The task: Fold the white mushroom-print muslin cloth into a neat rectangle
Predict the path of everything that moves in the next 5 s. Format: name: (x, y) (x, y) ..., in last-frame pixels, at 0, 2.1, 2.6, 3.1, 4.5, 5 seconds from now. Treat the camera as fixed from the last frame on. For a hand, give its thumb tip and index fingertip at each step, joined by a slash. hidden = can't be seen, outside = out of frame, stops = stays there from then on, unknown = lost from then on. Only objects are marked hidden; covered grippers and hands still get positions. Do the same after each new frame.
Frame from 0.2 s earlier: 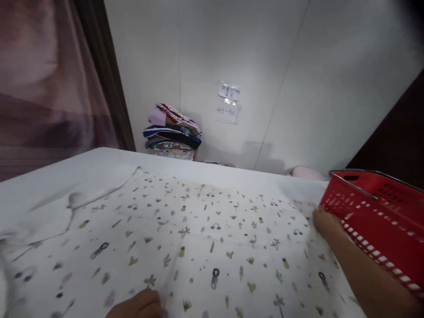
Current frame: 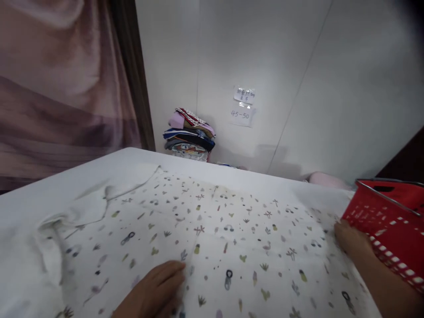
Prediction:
white printed muslin cloth: (199, 243) (183, 229) (186, 222) (156, 247) (198, 238) (204, 238)

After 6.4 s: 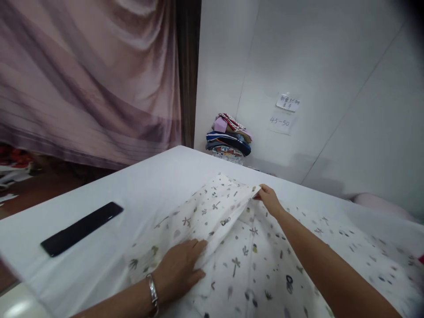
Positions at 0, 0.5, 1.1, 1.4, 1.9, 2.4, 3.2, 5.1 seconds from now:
white printed muslin cloth: (258, 247) (268, 266) (259, 281) (255, 274) (261, 267) (250, 307) (232, 314) (261, 260)
left hand: (201, 273)/(207, 245) (162, 244)/(166, 241) (157, 242)/(157, 240) (151, 229)/(145, 239) (128, 263)/(126, 267) (131, 274)/(130, 270) outside/(149, 292) unknown
right hand: (256, 189)/(256, 191) (257, 176)/(255, 173) (252, 180)/(251, 177) (232, 191)/(231, 185) (215, 282)/(196, 279) outside (137, 300)/(138, 301) (263, 215)/(251, 212)

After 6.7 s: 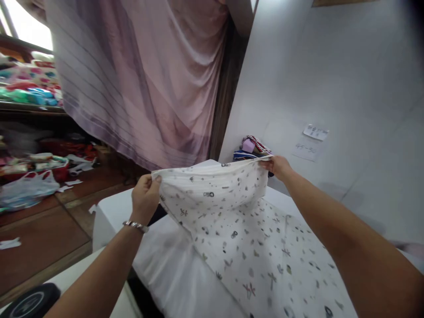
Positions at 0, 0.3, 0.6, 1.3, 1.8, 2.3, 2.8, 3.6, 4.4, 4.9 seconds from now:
white printed muslin cloth: (258, 243) (232, 213) (216, 215) (208, 215) (205, 217) (205, 217) (206, 216) (209, 217) (206, 213) (203, 211)
left hand: (161, 178)/(161, 178) (155, 175)/(155, 178) (154, 187)/(153, 191) (149, 198)/(146, 191) (146, 198)/(147, 189) (145, 199)/(149, 194) (146, 198)/(146, 194) (146, 197)/(145, 193) stops
right hand: (266, 158)/(265, 157) (234, 148)/(233, 146) (217, 156)/(216, 156) (195, 184)/(191, 184) (187, 180)/(186, 182) (184, 184)/(182, 185) (188, 181)/(187, 179) (190, 184)/(194, 180) (200, 180)/(197, 177) (199, 179)/(197, 178)

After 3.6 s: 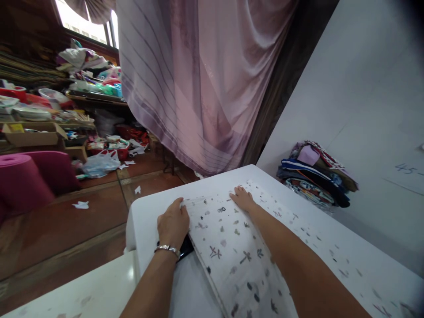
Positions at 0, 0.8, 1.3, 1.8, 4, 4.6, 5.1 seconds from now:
white printed muslin cloth: (258, 256) (255, 247) (250, 243) (253, 246) hidden hidden hidden
right hand: (231, 193)/(235, 188) (243, 190)/(239, 185) (243, 188)/(239, 186) (242, 186)/(242, 183) outside outside unknown

